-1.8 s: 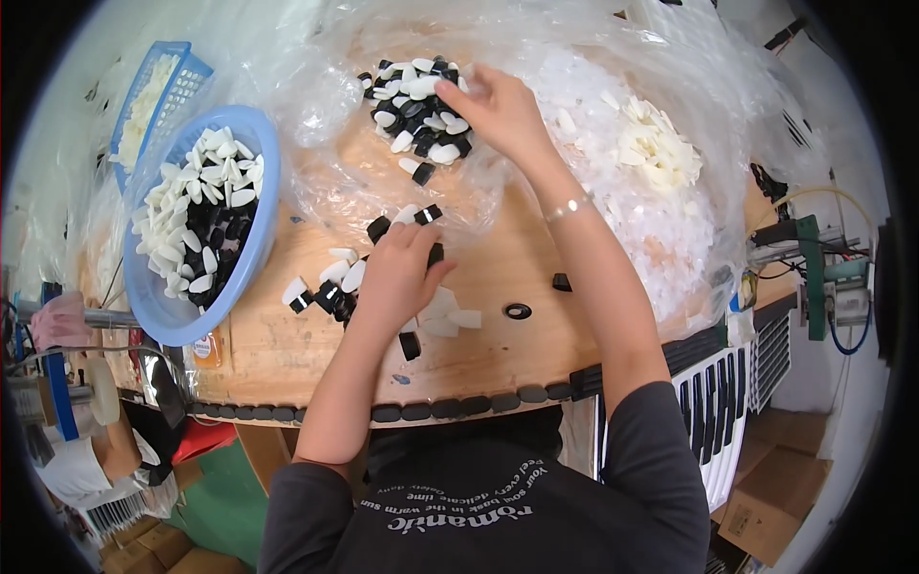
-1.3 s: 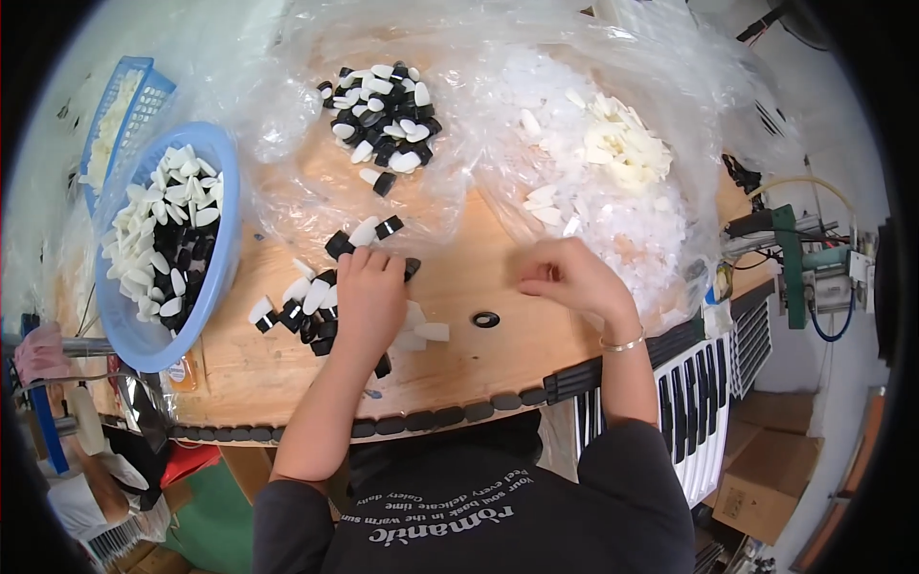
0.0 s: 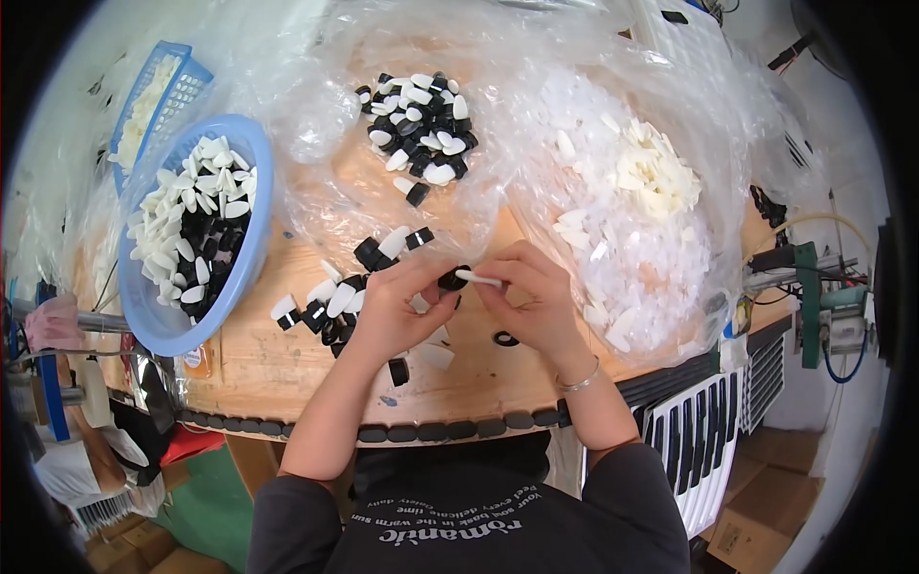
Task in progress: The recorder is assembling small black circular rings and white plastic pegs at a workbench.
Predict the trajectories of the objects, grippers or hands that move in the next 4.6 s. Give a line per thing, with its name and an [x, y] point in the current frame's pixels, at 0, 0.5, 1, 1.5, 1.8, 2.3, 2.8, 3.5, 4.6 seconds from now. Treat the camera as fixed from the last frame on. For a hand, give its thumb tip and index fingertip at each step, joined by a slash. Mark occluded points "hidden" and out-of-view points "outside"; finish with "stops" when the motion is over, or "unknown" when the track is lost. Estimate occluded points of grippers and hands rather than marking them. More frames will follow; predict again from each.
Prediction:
black oval ring: [454, 278] [455, 276] [466, 270] [467, 274] [473, 280] [456, 278] [476, 282] [471, 281] [466, 284]
white plastic peg: [478, 278] [477, 284] [488, 271] [482, 276] [462, 280] [456, 283] [463, 281] [474, 279] [462, 284]
right hand: [488, 279]/[482, 262] [466, 294]/[459, 275] [468, 282]/[462, 262] [466, 290]/[470, 259] [467, 295]/[478, 264] [471, 293]/[473, 283] [477, 285]/[481, 279] [482, 283]/[487, 280] [471, 293]/[478, 277]

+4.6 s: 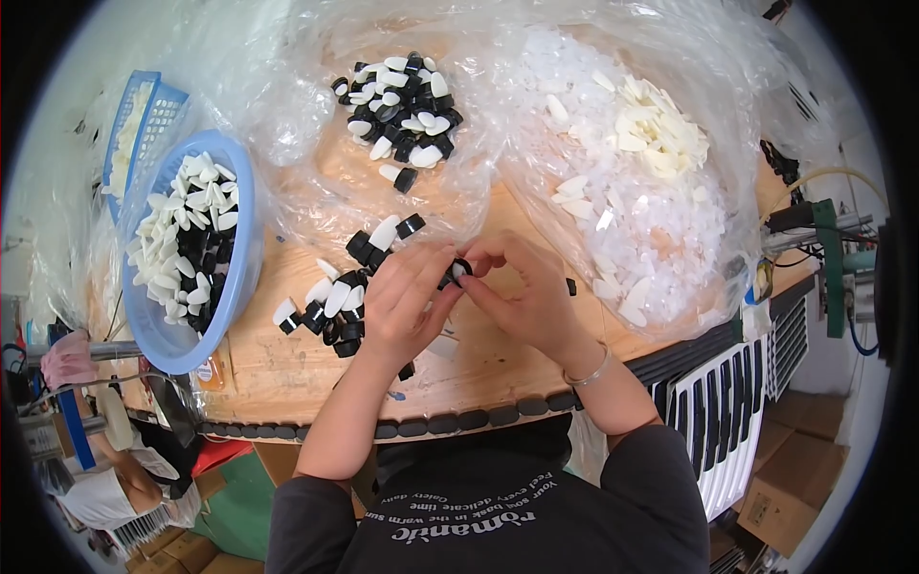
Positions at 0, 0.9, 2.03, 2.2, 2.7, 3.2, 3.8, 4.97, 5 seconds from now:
black oval ring: [457, 271] [450, 261] [451, 260] [451, 260] [459, 256] [458, 266] [452, 272] [411, 257] [411, 257]
white plastic peg: [457, 270] [452, 261] [453, 257] [454, 260] [441, 262] [435, 270] [443, 282] [411, 257] [411, 257]
left hand: [456, 280]/[453, 248] [444, 274]/[440, 238] [441, 272]/[439, 238] [444, 274]/[442, 240] [444, 270]/[443, 256] [440, 278]/[445, 269] [441, 280]/[446, 267] [417, 276]/[401, 230] [417, 277]/[400, 230]
right hand: [467, 278]/[472, 262] [460, 281]/[462, 263] [456, 282]/[458, 264] [456, 282]/[458, 263] [463, 273]/[463, 256] [464, 281]/[466, 263] [465, 286]/[464, 273] [566, 170]/[567, 166] [568, 171]/[569, 167]

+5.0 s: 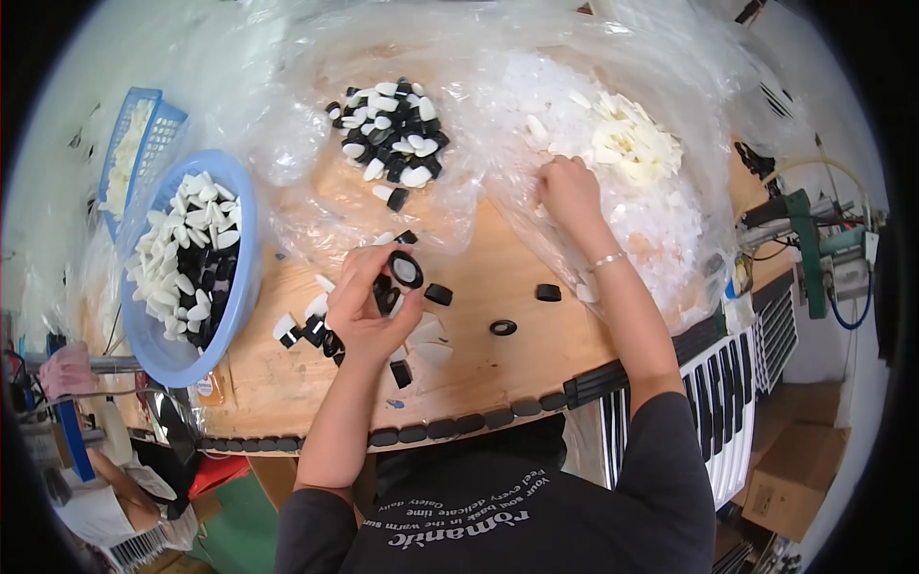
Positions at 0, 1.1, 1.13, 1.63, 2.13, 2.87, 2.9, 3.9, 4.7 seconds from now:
black oval ring: [405, 270] [450, 290] [451, 290] [444, 289] [444, 286] [444, 287] [444, 287] [438, 286] [418, 271]
white plastic peg: [405, 270] hidden hidden [446, 290] [444, 287] [445, 290] [445, 289] hidden [415, 272]
left hand: [411, 289]/[395, 244] [446, 298]/[450, 268] [447, 298]/[450, 268] [443, 299]/[439, 267] [439, 298]/[437, 265] [443, 298]/[438, 264] [442, 298]/[439, 264] [440, 292]/[435, 262] [416, 286]/[412, 251]
right hand: [547, 186]/[547, 182] [466, 294]/[472, 290] [466, 296]/[472, 291] [459, 307]/[460, 292] [446, 300]/[435, 262] [445, 304]/[438, 272] [445, 304]/[439, 273] [435, 291]/[431, 271] [597, 178]/[603, 174]

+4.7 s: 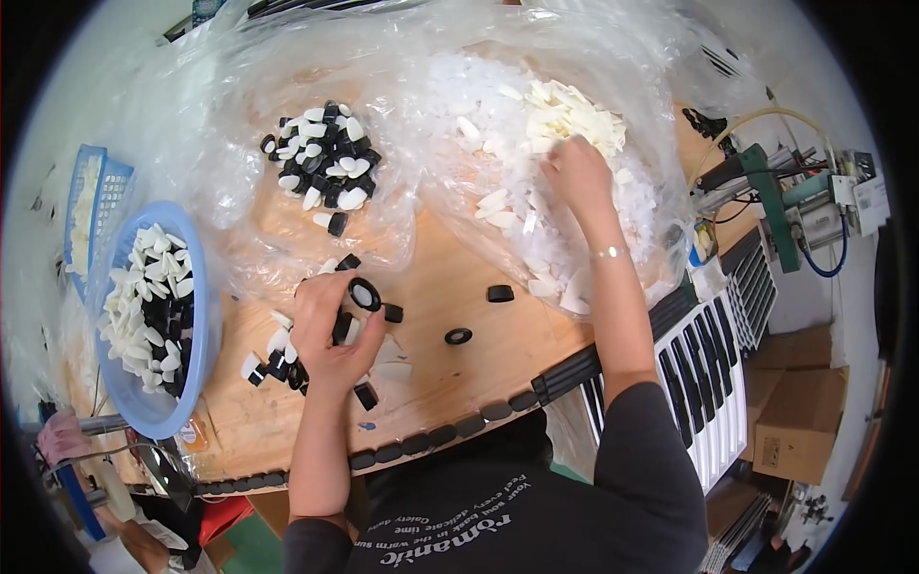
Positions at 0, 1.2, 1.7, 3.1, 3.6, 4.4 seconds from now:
black oval ring: [365, 294] [389, 297] [390, 286] hidden hidden hidden
black oval ring: hidden hidden [394, 317] [399, 315] [390, 289] [372, 291]
left hand: [367, 309]/[354, 276] [387, 308]/[373, 276] [390, 303]/[377, 269] [390, 321]/[398, 301] [388, 303]/[390, 281] [377, 303]/[368, 276]
right hand: [542, 170]/[548, 164] [388, 296]/[388, 288] [389, 292]/[384, 281] [430, 225]/[429, 209] [390, 311]/[374, 275] [417, 280]/[415, 267]

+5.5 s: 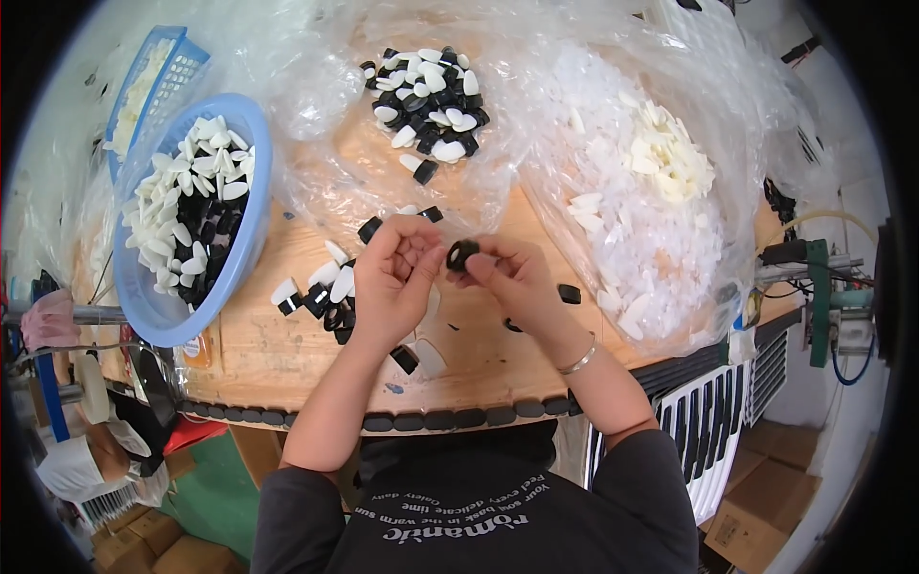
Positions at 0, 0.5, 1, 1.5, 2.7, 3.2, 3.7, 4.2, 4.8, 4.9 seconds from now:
black oval ring: [461, 255] [470, 254] [470, 253] [468, 255] [465, 257] [478, 257] [471, 270] [461, 277] [468, 272] [473, 258]
white plastic peg: hidden [493, 262] [486, 254] [473, 256] [458, 256] [459, 261] [469, 268] [461, 275] [468, 272] [473, 258]
left hand: [446, 259]/[441, 229] [450, 261]/[448, 255] [451, 254]/[451, 261] [452, 263]/[460, 250] [447, 261]/[449, 255] [456, 269]/[458, 260] [457, 277]/[462, 258] [458, 279]/[462, 263] [461, 279]/[463, 250] [460, 275]/[458, 239]
right hand: [469, 265]/[454, 256] [468, 270]/[466, 251] [472, 271]/[501, 236] [469, 275]/[490, 256] [482, 268]/[482, 254] [472, 280]/[484, 258] [470, 281]/[480, 267] [465, 289]/[476, 273] [466, 285]/[487, 258] [467, 276]/[489, 253]

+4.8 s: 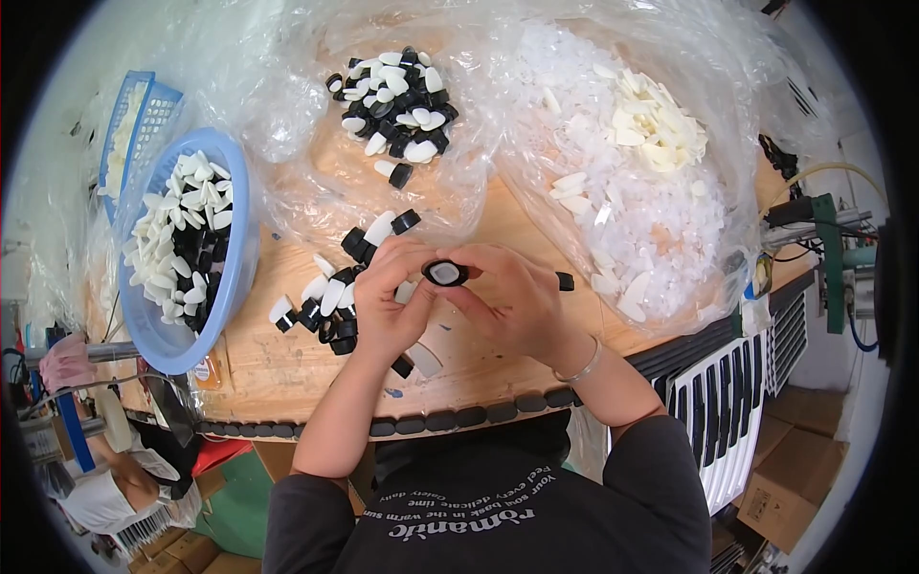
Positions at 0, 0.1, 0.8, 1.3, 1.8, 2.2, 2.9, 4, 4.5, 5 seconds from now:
black oval ring: [445, 273] [450, 258] [421, 257] [407, 253] [439, 259] [445, 259] [447, 252] [448, 271] stops
white plastic peg: [445, 273] [450, 258] [421, 255] [407, 253] [439, 258] [446, 258] [447, 252] [447, 269] [441, 272] hidden
small translucent plastic insert: hidden hidden hidden hidden [456, 242] [453, 258] [451, 247] [453, 275] [446, 275] hidden
left hand: [443, 279]/[440, 251] [442, 276]/[432, 241] [426, 268]/[403, 229] [418, 274]/[399, 226] [441, 274]/[430, 238] [440, 270]/[431, 235] [440, 271]/[434, 233] [438, 278]/[426, 250] [439, 279]/[434, 245] [445, 277]/[443, 248]
right hand: [443, 286]/[458, 257] [444, 277]/[462, 252] [457, 281]/[454, 252] [644, 262]/[646, 260] [486, 246]/[475, 229] [463, 261]/[445, 235] [449, 275]/[448, 236] [440, 288]/[443, 254] [450, 280]/[437, 255] [444, 274]/[436, 260]

